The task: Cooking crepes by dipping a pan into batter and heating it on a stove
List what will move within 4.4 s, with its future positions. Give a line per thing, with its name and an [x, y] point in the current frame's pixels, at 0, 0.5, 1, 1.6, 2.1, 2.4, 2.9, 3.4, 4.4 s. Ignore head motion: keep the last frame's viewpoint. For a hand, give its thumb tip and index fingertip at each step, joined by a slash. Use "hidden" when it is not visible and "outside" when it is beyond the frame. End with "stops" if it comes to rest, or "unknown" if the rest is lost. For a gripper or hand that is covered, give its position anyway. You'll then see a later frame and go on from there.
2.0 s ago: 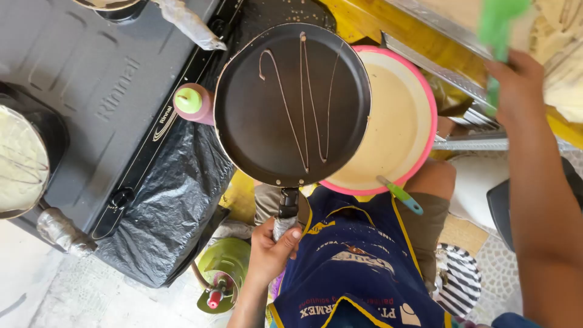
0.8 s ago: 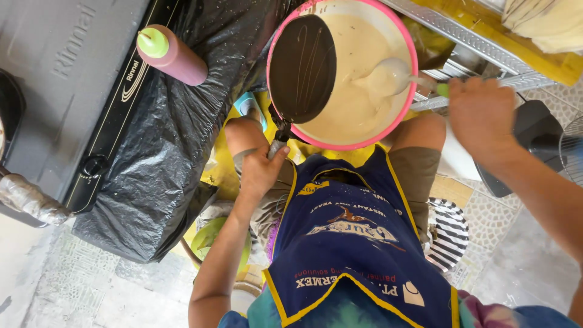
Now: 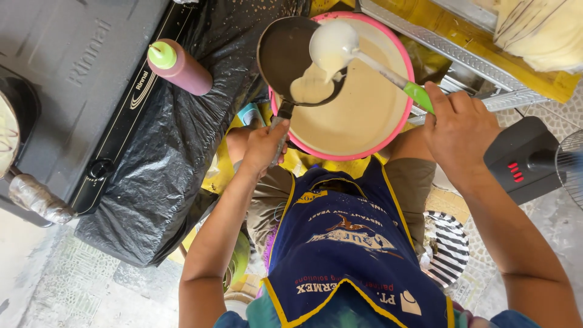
black frying pan with wrapped handle: [301, 62] [311, 59] [352, 97] [368, 93] [377, 91] [365, 86] [364, 84] [351, 91] [326, 77]
ladle with green handle: [375, 66] [367, 78] [384, 88] [414, 83] [394, 92] [423, 86] [442, 85] [389, 128] hidden
left hand: [288, 121]/[286, 140] [313, 146]/[314, 156] [329, 141]/[321, 157] [340, 172]/[336, 179] [343, 174]/[335, 182] [334, 168]/[324, 176] [333, 162]/[326, 172] [291, 147]/[280, 154] [251, 143]/[255, 149]
right hand: [441, 111]/[430, 84] [457, 130]/[427, 99] [437, 135]/[432, 106] [472, 142]/[461, 110] [457, 138]/[447, 115] [481, 150]/[472, 119] [477, 151]/[484, 119] [423, 159]/[411, 138] [90, 192]/[98, 192]

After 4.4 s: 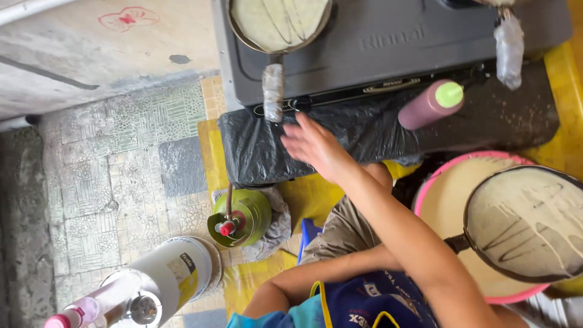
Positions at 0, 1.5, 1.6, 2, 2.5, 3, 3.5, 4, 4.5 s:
black frying pan with wrapped handle: [528, 223] [267, 18] stops
black frying pan with wrapped handle: [279, 13] outside outside outside [447, 85] [334, 129] [481, 247] [489, 243] [363, 127]
squeeze bottle of chocolate sauce with green cap: [430, 105] [430, 105] [430, 105] [430, 105] [436, 104] [442, 103] [543, 290] outside [472, 130]
right hand: [305, 121]/[294, 120] outside outside outside [470, 222]/[440, 209] [424, 110]/[464, 92] [495, 286]/[536, 278] [497, 320]/[522, 320] [450, 134]/[501, 117]

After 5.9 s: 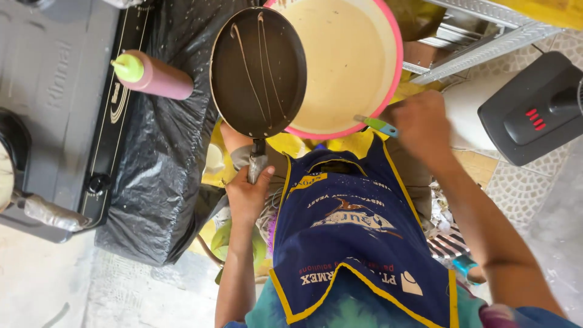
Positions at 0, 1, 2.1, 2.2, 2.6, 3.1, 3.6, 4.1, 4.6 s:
black frying pan with wrapped handle: [258, 73] [283, 56] [299, 35] [314, 52] [331, 68] [345, 62] [332, 61] [313, 58] [309, 63]
ladle with green handle: [372, 123] [379, 76] [332, 75] [340, 71] [365, 57] [382, 49] [369, 61] [376, 96] [359, 122]
left hand: [270, 167]/[262, 179] [271, 127]/[262, 141] [295, 117]/[306, 131] [296, 115]/[306, 132] [306, 135]/[305, 146] [313, 144]/[315, 152] [303, 138]/[305, 149] [260, 138]/[247, 134] [275, 131]/[260, 131]
right hand: [403, 119]/[410, 106] [441, 94]/[438, 69] [404, 108]/[392, 86] [404, 107]/[395, 82] [413, 99]/[414, 77] [427, 99]/[429, 76] [407, 104]/[414, 82] [410, 120]/[408, 101] [367, 126]/[378, 124]

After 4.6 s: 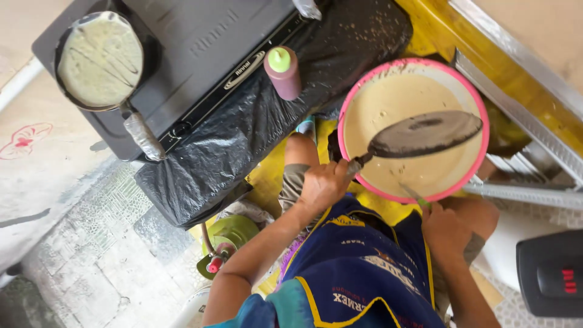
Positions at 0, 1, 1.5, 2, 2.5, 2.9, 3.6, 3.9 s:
black frying pan with wrapped handle: [425, 134] [385, 1] outside outside stops
black frying pan with wrapped handle: hidden outside outside outside outside outside [191, 116] [337, 132]
squeeze bottle of chocolate sauce with green cap: [283, 73] [283, 73] [283, 73] [283, 73] [283, 73] [283, 73] [308, 74] [408, 171]
left hand: [356, 170]/[343, 162] [357, 90]/[354, 106] outside [333, 24]/[357, 39] [368, 145]/[375, 155] [453, 168]/[436, 124] [234, 204]/[240, 217] [313, 206]/[305, 218]
right hand: [426, 205]/[433, 209] outside [533, 91]/[495, 77] outside outside [457, 144]/[431, 142] [289, 85]/[311, 61] [374, 181]/[399, 145]

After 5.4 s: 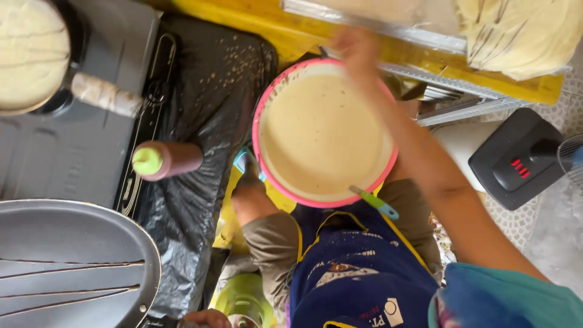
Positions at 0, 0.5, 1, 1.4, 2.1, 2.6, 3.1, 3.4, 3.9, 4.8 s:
black frying pan with wrapped handle: hidden hidden [91, 200] [174, 170] [281, 173] [293, 168] [302, 158] [270, 154] [268, 147] [341, 166]
ladle with green handle: [369, 198] [369, 198] [369, 198] [369, 198] [364, 207] [398, 160] [371, 172] [350, 154] [340, 186] [400, 154]

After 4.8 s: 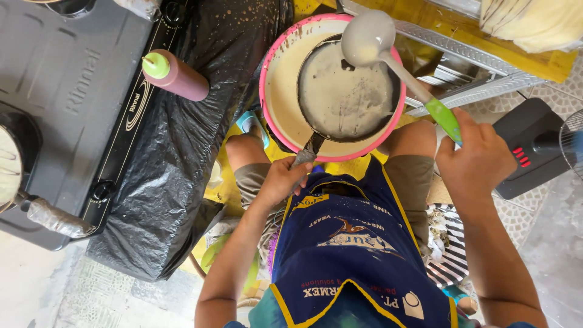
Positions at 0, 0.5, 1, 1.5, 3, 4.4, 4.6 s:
black frying pan with wrapped handle: [7, 169] [7, 169] [7, 169] [7, 169] [7, 169] [7, 169] outside
black frying pan with wrapped handle: [349, 88] [358, 92] [315, 73] [337, 96] [309, 69] outside outside
ladle with green handle: [405, 77] [396, 88] [407, 90] [377, 137] [383, 148] [383, 148] hidden
left hand: [312, 164]/[309, 171] [316, 170]/[315, 179] [293, 153]/[279, 167] [283, 159]/[269, 155] [302, 158]/[302, 167] [117, 326]/[131, 317] [76, 321]/[90, 317]
right hand: [454, 141]/[455, 109] [450, 141]/[452, 115] [449, 142]/[454, 118] [401, 159]/[391, 144] [456, 46]/[453, 41] [99, 201]/[106, 190] [23, 210]/[40, 216]

